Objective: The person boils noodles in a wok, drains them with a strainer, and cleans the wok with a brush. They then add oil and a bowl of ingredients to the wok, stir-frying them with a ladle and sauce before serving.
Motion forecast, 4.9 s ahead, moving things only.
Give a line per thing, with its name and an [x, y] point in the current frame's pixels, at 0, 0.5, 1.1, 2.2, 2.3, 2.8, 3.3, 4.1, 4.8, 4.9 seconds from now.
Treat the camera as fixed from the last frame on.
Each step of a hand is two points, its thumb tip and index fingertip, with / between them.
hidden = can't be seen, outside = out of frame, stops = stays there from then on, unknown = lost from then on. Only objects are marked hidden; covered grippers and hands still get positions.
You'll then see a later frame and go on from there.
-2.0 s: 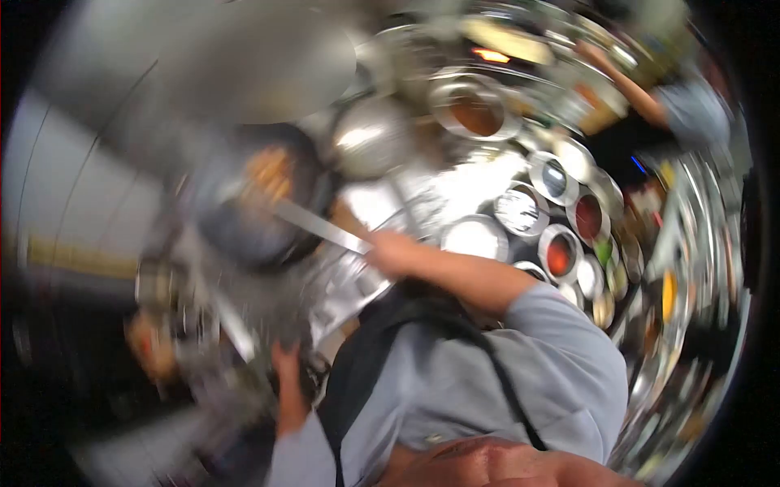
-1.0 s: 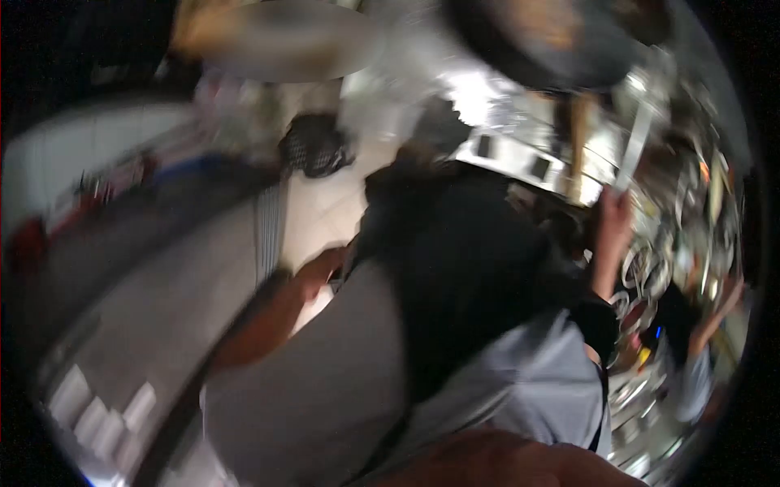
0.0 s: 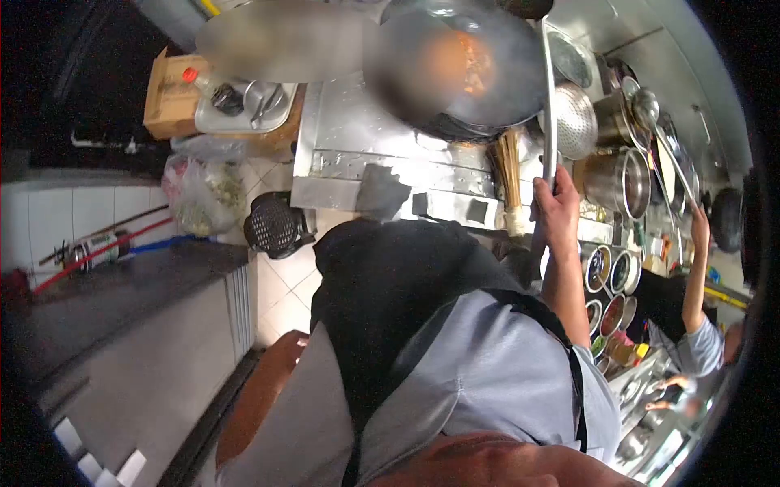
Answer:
long metal ladle with wooden handle: [550, 110] [533, 119] [528, 115] [564, 319] [563, 318] [567, 320] [574, 321] [570, 333] [571, 368] [569, 381]
dark gray cloth: [381, 191] [381, 191] [385, 190] [402, 219] [402, 219] [402, 219] [402, 219] [402, 219] hidden hidden
left hand: [314, 361]/[319, 348] [311, 363]/[316, 350] [378, 200]/[362, 188] [525, 273]/[516, 274] [539, 267]/[531, 267] [543, 265]/[540, 263] [546, 262]/[543, 259] [547, 262]/[546, 261] [521, 261]/[524, 258] [526, 258]/[525, 257]
right hand: [539, 179]/[541, 167] [542, 195]/[548, 178] [542, 189]/[548, 181] [529, 374]/[549, 355] [529, 371]/[549, 353] [537, 379]/[557, 356] [544, 379]/[563, 356] [546, 380]/[563, 358] [561, 386]/[561, 369] [564, 388]/[563, 374]

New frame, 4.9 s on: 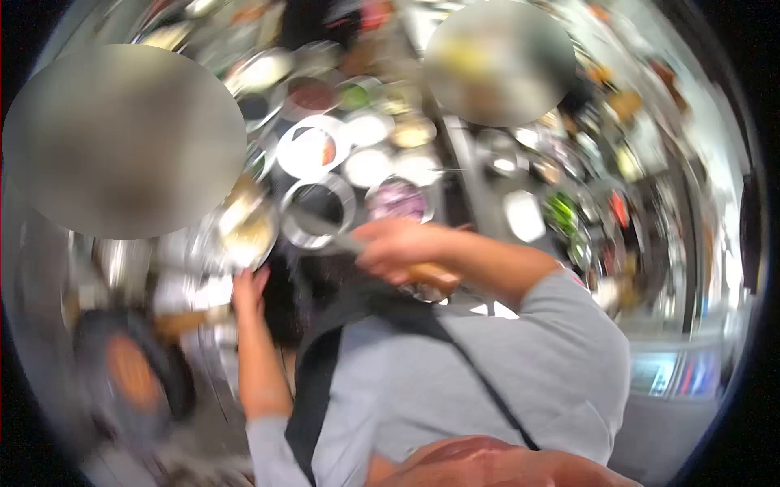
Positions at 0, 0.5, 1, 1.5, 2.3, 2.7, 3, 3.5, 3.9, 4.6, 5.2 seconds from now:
black wok: [126, 371] [126, 371] [126, 371] [126, 371] [117, 376] [127, 391] [134, 391] [118, 385] [123, 381] stops
long metal ladle with wooden handle: [360, 247] [329, 218] [133, 324] [137, 373] [132, 362] [143, 364] [133, 361] [119, 354] [127, 369] [143, 368] [155, 353]
dark gray cloth: hidden hidden [243, 434] [203, 466] [157, 409] [164, 437] [189, 440] [154, 443] [161, 427] [170, 448] [163, 441]
left hand: [254, 270]/[256, 264] [229, 422]/[223, 430] [249, 422]/[247, 435] [205, 440]/[205, 428] [162, 388]/[163, 381] [170, 405]/[171, 397] [195, 410]/[194, 401] [157, 424]/[160, 397] [167, 395]/[170, 393] [173, 407]/[177, 403] [165, 406]/[169, 403]
right hand: [367, 267]/[351, 260] [364, 253]/[352, 252] [192, 344]/[174, 323] [163, 361]/[138, 355] [157, 333]/[135, 335] [167, 331]/[143, 336] [165, 330]/[139, 332] [143, 340]/[124, 336] [154, 337]/[129, 338] [168, 338]/[148, 338] [204, 347]/[193, 335]

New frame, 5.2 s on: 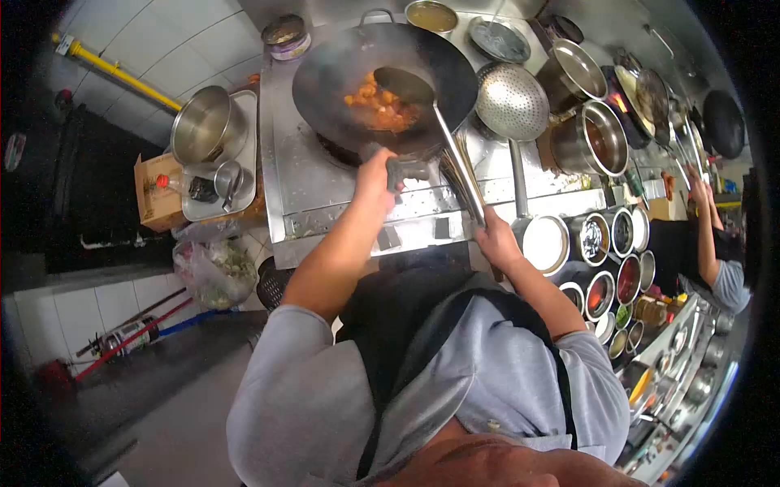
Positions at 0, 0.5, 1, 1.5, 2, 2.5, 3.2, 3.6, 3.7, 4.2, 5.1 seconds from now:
black wok: [385, 91] [386, 84] [386, 84] [386, 84] [386, 84] [386, 84] [384, 98] [384, 117] [385, 105] [385, 101] [383, 97]
long metal ladle with wooden handle: [455, 156] [575, 284] [561, 311] [566, 317] [572, 311] [477, 148] [484, 167] [460, 125] [472, 142] [469, 127] [469, 159]
dark gray cloth: [400, 172] [475, 265] [529, 276] [527, 281] [446, 238] [387, 167] [404, 191] [405, 232] [399, 203] [399, 205] [395, 186]
left hand: [392, 154]/[393, 159] [473, 264]/[474, 256] [531, 276]/[532, 274] [533, 283]/[533, 279] [444, 231]/[450, 228] [366, 159]/[389, 167] [396, 164]/[404, 162] [394, 209]/[401, 205] [392, 190]/[399, 189] [391, 190]/[398, 188] [394, 167]/[397, 170]
right hand: [477, 225]/[482, 210] [550, 347]/[569, 324] [541, 373]/[561, 349] [548, 371]/[562, 350] [561, 368]/[559, 351] [506, 217]/[507, 179] [549, 219]/[527, 179] [515, 187]/[501, 151] [530, 201]/[514, 159] [516, 209]/[513, 168] [530, 212]/[509, 171]

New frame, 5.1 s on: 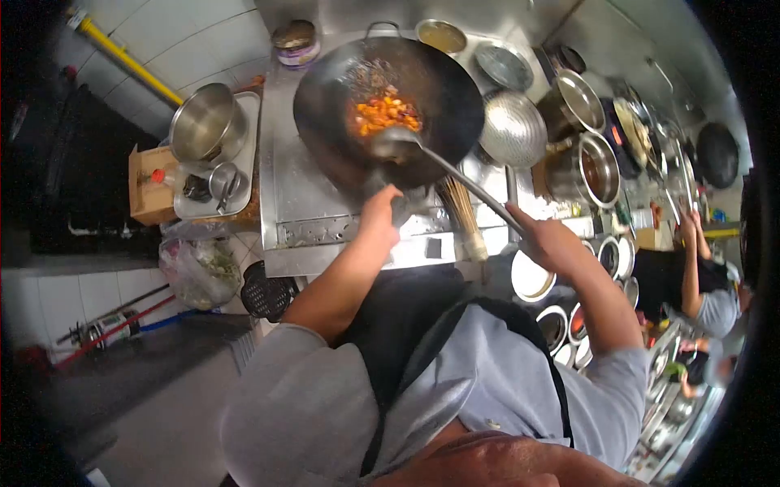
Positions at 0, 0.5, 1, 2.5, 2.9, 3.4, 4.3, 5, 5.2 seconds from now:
black wok: [389, 114] [392, 110] [393, 115] [412, 192] [453, 279] [445, 388] [432, 337] [405, 335] [397, 331]
long metal ladle with wooden handle: [469, 185] [515, 122] [503, 132] [438, 306] [428, 438] outside outside [399, 409] [356, 404]
dark gray cloth: [394, 205] [384, 197] [391, 190] [366, 299] [321, 367] [244, 394] [266, 364] [293, 334] [306, 337]
left hand: [395, 186]/[397, 189] [394, 183]/[398, 186] [391, 179]/[390, 184] [367, 283]/[369, 281] [335, 363]/[338, 360] [271, 396]/[270, 401] [286, 364]/[285, 367] [308, 343]/[307, 340] [321, 343]/[317, 341]
right hand: [524, 240]/[507, 199] [509, 167]/[524, 137] [537, 187]/[532, 153] [453, 346]/[439, 327] [405, 463]/[415, 427] outside outside [348, 441]/[383, 429] [326, 437]/[348, 418]

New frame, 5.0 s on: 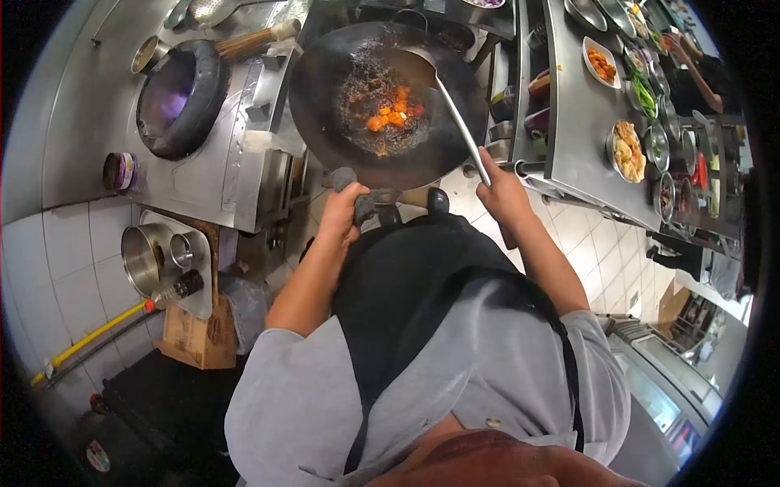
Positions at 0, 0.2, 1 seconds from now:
black wok: [388, 105] [384, 112] [381, 125]
long metal ladle with wooden handle: [461, 125] [442, 162] [478, 153]
left hand: [363, 185]/[366, 189] [371, 176]/[372, 181] [356, 198]/[357, 203]
right hand: [489, 187]/[484, 149] [473, 205]/[461, 177] [509, 187]/[488, 158]

